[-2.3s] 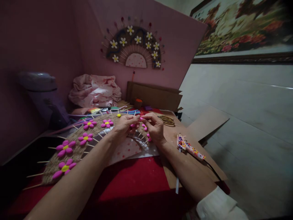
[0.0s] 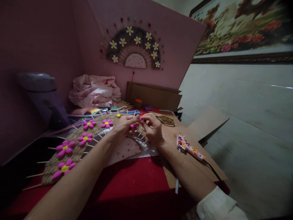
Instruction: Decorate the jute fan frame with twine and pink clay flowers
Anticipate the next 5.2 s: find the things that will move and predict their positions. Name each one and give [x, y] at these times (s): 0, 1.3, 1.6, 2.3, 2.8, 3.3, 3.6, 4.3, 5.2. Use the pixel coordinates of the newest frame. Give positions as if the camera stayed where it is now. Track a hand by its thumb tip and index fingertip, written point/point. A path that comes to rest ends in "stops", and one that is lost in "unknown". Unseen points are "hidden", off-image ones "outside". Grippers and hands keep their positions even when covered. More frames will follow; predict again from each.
small pink clay petal: [141, 119] [141, 119] [141, 119] [140, 119] [140, 119] [138, 118] [137, 122] stops
left hand: [142, 116]/[140, 123] [142, 117]/[138, 123] [142, 117]/[138, 124] [141, 117]/[138, 123] [141, 118]/[139, 122] [130, 112]/[131, 115] [129, 114]/[129, 116] stops
right hand: [140, 121]/[139, 120] [141, 120]/[140, 120] [141, 120]/[140, 120] [141, 120]/[140, 120] [140, 120]/[139, 119] [139, 118]/[139, 118] [136, 121]/[137, 120] [135, 122]/[136, 122] [136, 125]/[134, 124]

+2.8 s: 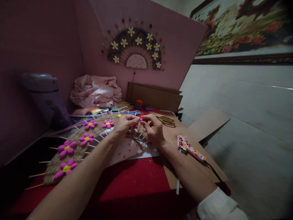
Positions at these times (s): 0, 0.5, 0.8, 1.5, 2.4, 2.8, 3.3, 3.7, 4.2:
small pink clay petal: [141, 119] [139, 118] [137, 122] stops
left hand: [142, 118]/[140, 122] [132, 112]/[132, 116] [130, 114]/[130, 117] [131, 115]/[131, 117] [130, 115]/[131, 118] [131, 115]/[131, 118] [131, 115]/[131, 117] [130, 115]/[131, 117] [129, 112]/[129, 116]
right hand: [141, 121]/[140, 119] [141, 119]/[140, 119] [137, 121]/[138, 120] [136, 123]/[137, 123] [137, 126]/[135, 124] [138, 126]/[136, 124] [138, 126]/[136, 123] [139, 127]/[134, 124] [141, 125]/[137, 123]

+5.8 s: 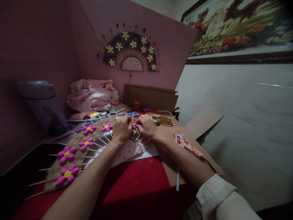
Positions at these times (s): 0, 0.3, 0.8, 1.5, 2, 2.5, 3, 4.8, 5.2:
small pink clay petal: [135, 125] [135, 125] [136, 122] [137, 118] [139, 120] [136, 119] [135, 124] stops
left hand: [130, 121]/[132, 121] [130, 121]/[132, 121] [133, 124]/[135, 123] [133, 118]/[135, 119] [140, 119]/[139, 124] [136, 115]/[134, 118] [130, 118]/[134, 116] [132, 124]/[133, 124] [132, 124]/[134, 124]
right hand: [136, 125]/[137, 125] [136, 126]/[136, 125] [136, 125]/[136, 125] [139, 117]/[140, 117] [140, 120]/[140, 123] [139, 120]/[139, 121] [141, 121]/[138, 122] [142, 122]/[139, 114] [140, 124]/[138, 116]

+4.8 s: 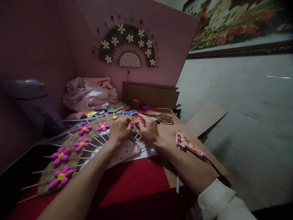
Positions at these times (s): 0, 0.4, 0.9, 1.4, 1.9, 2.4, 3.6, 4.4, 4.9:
right hand: [140, 121]/[137, 113] [138, 123]/[136, 114] [141, 118]/[138, 114] [135, 113]/[136, 106] [132, 110]/[131, 111] [134, 124]/[130, 110] [135, 121]/[129, 111] [135, 124]/[127, 114] [135, 125]/[127, 114]

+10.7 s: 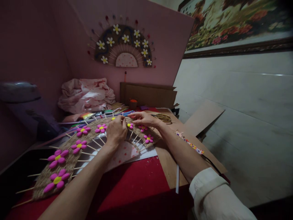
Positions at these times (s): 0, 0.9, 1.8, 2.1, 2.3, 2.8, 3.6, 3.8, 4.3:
left hand: [124, 119]/[126, 120] [131, 124]/[135, 123] [134, 127]/[136, 127] [136, 126]/[135, 127] [131, 120]/[133, 117] [121, 115]/[123, 111] [125, 113]/[124, 110] [124, 111]/[124, 112] [132, 116]/[129, 115]
right hand: [132, 123]/[127, 117] [134, 121]/[128, 116] [134, 120]/[128, 116] [135, 120]/[128, 116] [136, 119]/[128, 116] [139, 113]/[135, 110] [146, 112]/[141, 110] [142, 117]/[137, 115] [137, 121]/[134, 118]

